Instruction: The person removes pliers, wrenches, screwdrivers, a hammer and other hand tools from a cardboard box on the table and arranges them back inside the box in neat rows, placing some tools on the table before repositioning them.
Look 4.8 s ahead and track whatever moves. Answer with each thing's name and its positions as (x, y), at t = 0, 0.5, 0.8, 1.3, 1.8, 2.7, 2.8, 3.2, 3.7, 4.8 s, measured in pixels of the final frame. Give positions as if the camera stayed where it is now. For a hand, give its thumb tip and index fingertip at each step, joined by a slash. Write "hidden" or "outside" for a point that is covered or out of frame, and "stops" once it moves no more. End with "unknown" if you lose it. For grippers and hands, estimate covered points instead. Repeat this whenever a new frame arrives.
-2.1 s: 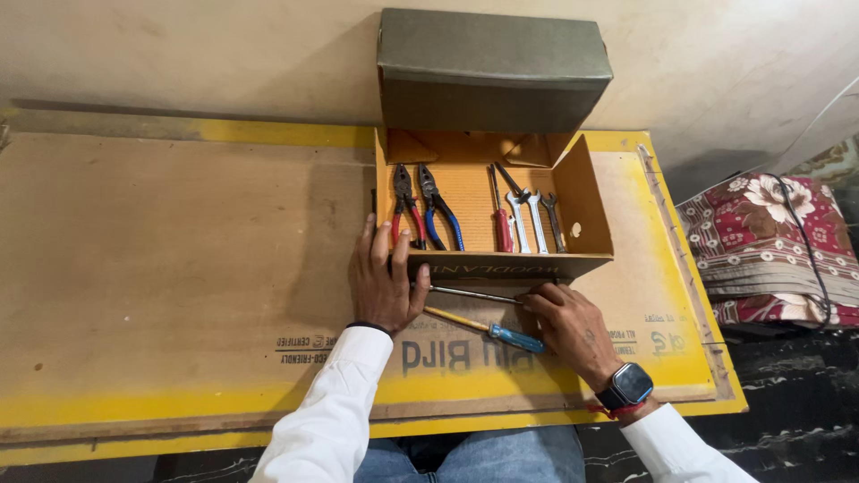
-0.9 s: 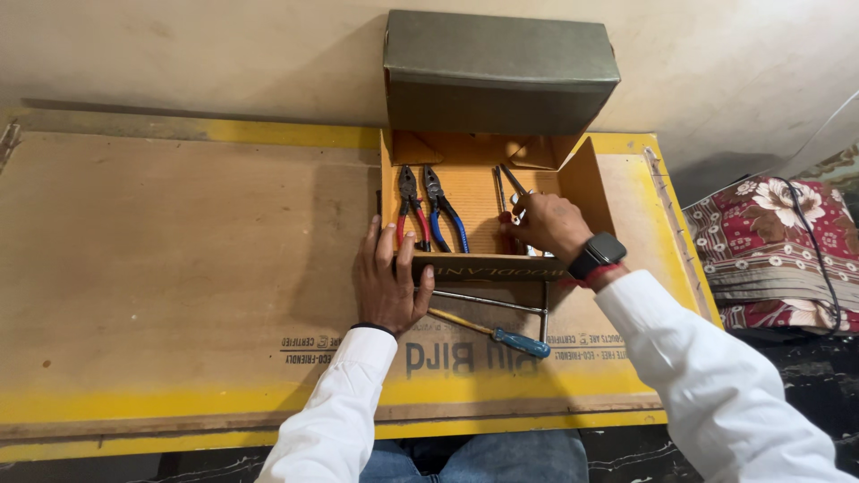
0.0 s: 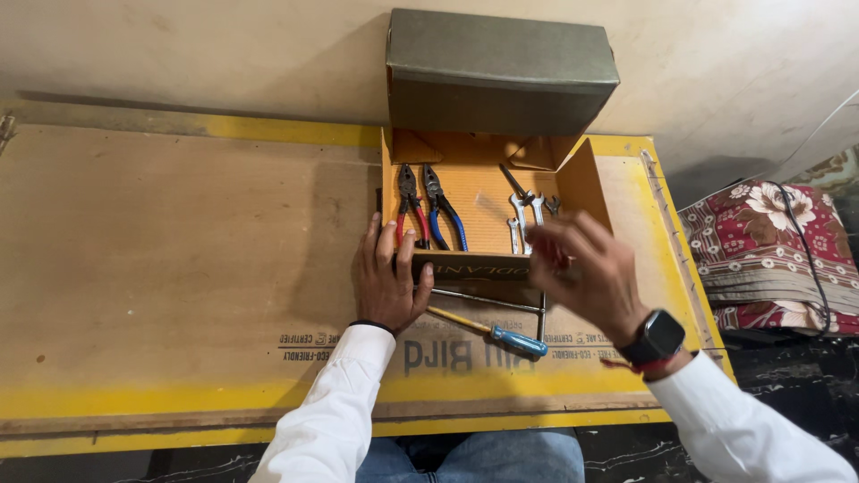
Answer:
red-handled screwdriver: (534, 239) (490, 287) stops
dark metal spike: (514, 184) (514, 184) (514, 184) (514, 184) (515, 182) (520, 179) (532, 232) (475, 305) stops
right hand: (533, 253)/(533, 229) (517, 302)/(508, 280) (506, 299)/(498, 286) (532, 271)/(532, 266) (524, 193)/(530, 181) (533, 203)/(534, 189) (535, 238)/(532, 229) (496, 320)/(497, 308) (487, 317)/(488, 303) (527, 220)/(513, 215)

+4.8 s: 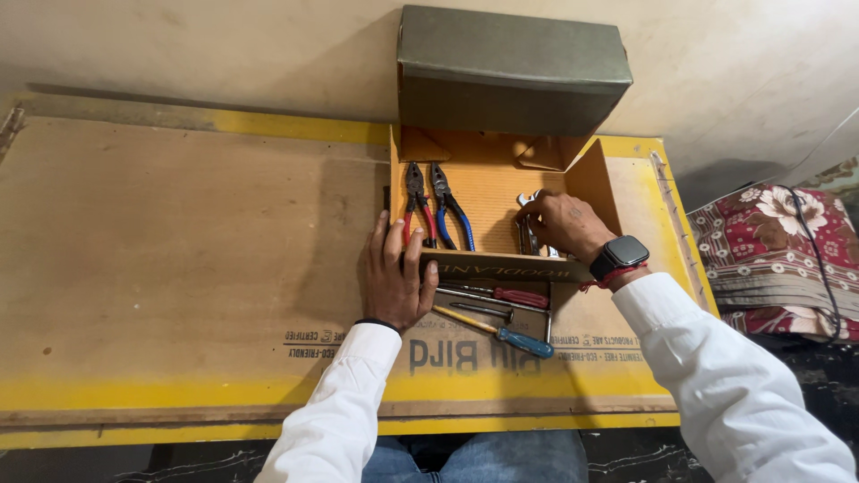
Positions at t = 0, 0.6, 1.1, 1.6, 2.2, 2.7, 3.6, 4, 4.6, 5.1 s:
small silver wrench: (523, 235) (520, 237) (521, 238) (520, 236) (522, 222) (537, 267) (481, 289) stops
right hand: (533, 223)/(519, 217) (536, 224)/(513, 215) (537, 226)/(518, 221) (533, 224)/(518, 220) (513, 226)/(517, 205) (533, 276)/(533, 265) (519, 278)/(516, 268) (551, 210)/(540, 192) (533, 218)/(529, 200) (527, 219)/(535, 190)

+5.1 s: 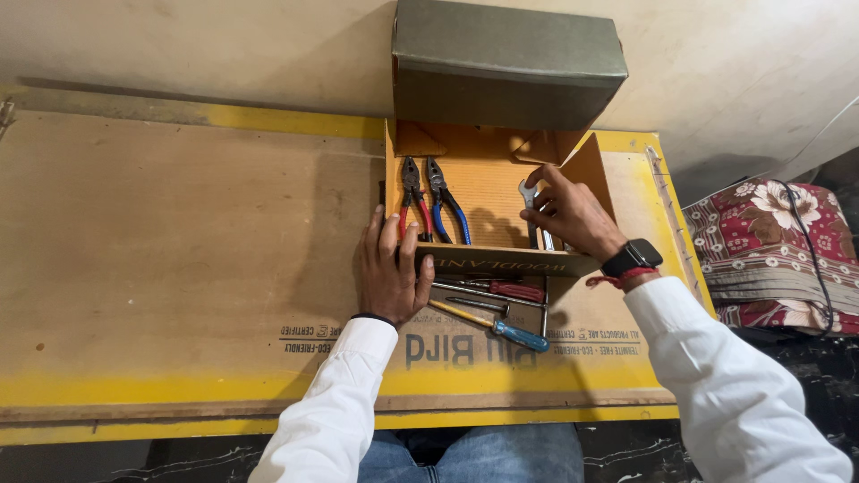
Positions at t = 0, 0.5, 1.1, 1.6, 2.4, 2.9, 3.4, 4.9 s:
silver open-end wrench: (532, 215) (556, 247) (477, 281) (485, 282) (485, 282) (485, 282) (485, 282) hidden
silver open-end wrench: (548, 239) (548, 239) (548, 239) (548, 239) (541, 211) (546, 214) (590, 208) (506, 283)
right hand: (524, 213)/(532, 184) (552, 261)/(554, 250) (500, 292)/(480, 273) (537, 221)/(538, 217) (528, 214)/(543, 196) (535, 213)/(545, 185) (581, 221)/(594, 204) (566, 201)/(565, 189)

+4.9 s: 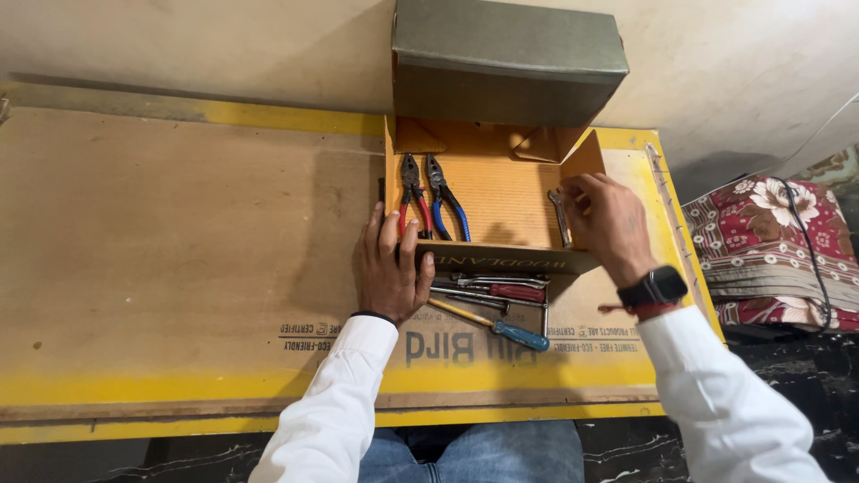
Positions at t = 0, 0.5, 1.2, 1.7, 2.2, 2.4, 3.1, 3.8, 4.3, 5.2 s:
dark open-end wrench: (561, 217) (553, 205) (529, 215) (533, 214) (491, 283) (489, 280) (486, 282) hidden hidden hidden
blue-handled pliers: (444, 196) (444, 196) (444, 196) (444, 196) (444, 196) (444, 196) (444, 196) (444, 196) (444, 195) (493, 180)
right hand: (566, 198)/(566, 185) (553, 223)/(558, 210) (539, 227)/(540, 214) (547, 228)/(540, 215) (536, 293)/(518, 279) (526, 289)/(512, 270) (517, 294)/(502, 275) (449, 193)/(458, 180) (439, 204)/(458, 187) (500, 208)/(513, 197)

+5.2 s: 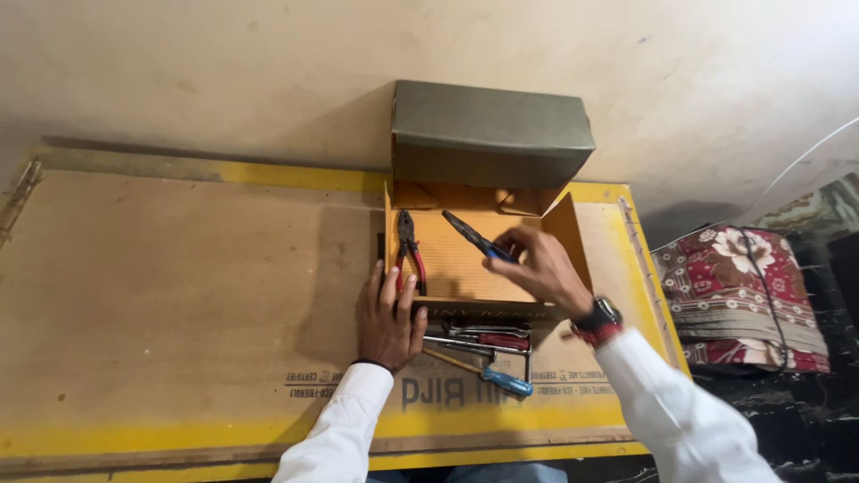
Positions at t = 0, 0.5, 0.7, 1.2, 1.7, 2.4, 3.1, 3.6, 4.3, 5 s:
blue-handled pliers: (483, 244) (491, 349) (481, 351) (467, 346) (473, 343) (462, 334) stops
red-handled pliers: (408, 248) (408, 248) (408, 248) (408, 248) (408, 248) (414, 207) (463, 217) (431, 361) (411, 368) (428, 371)
left hand: (422, 307)/(412, 274) (420, 334)/(409, 299) (445, 354)/(427, 321) (434, 354)/(409, 319) (426, 318)/(411, 301) (445, 232)/(434, 228) (489, 225)/(465, 215) (439, 402)/(432, 346) (451, 390)/(406, 372) (438, 385)/(413, 369)
right hand: (490, 264)/(502, 252) (499, 383)/(504, 345) (485, 384)/(488, 339) (489, 388)/(501, 358) (485, 388)/(499, 360) (489, 385)/(499, 358) (491, 384)/(501, 358) (494, 391)/(506, 363) (484, 392)/(495, 364) (521, 360)/(523, 343)

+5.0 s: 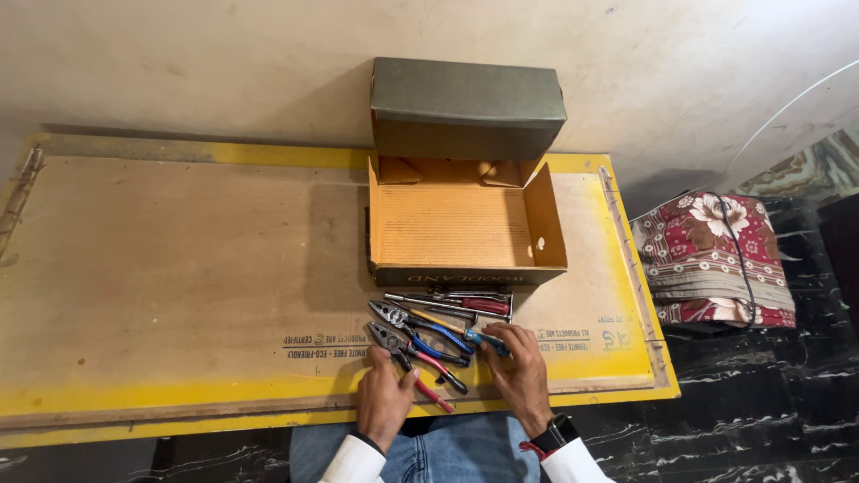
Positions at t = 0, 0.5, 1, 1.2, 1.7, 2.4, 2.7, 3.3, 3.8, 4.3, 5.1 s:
blue-handled pliers: (415, 329) (415, 329) (415, 329) (415, 329) (415, 329) (415, 329) (415, 329) (415, 329) (415, 329) (415, 329) (408, 352)
red-handled pliers: (409, 358) (409, 354) (406, 360) (426, 379) (441, 226) (393, 218) (389, 219) stops
left hand: (411, 371)/(388, 358) (363, 309)/(358, 310) (366, 295)/(364, 292) (374, 287)/(362, 285) (392, 285)/(362, 261) (386, 278)/(360, 255) (386, 278)/(360, 243) (387, 278)/(361, 244) (385, 278)/(360, 243) (381, 278)/(363, 254) (387, 278)/(362, 259)
right hand: (484, 346)/(485, 331) (441, 385)/(447, 363) (410, 402)/(425, 363) (433, 400)/(435, 397) (447, 234)/(451, 243) (401, 249)/(410, 228) (401, 255)/(403, 228) (402, 255)/(402, 237) (401, 253)/(403, 234) (409, 332)/(410, 311) (417, 380)/(429, 357)

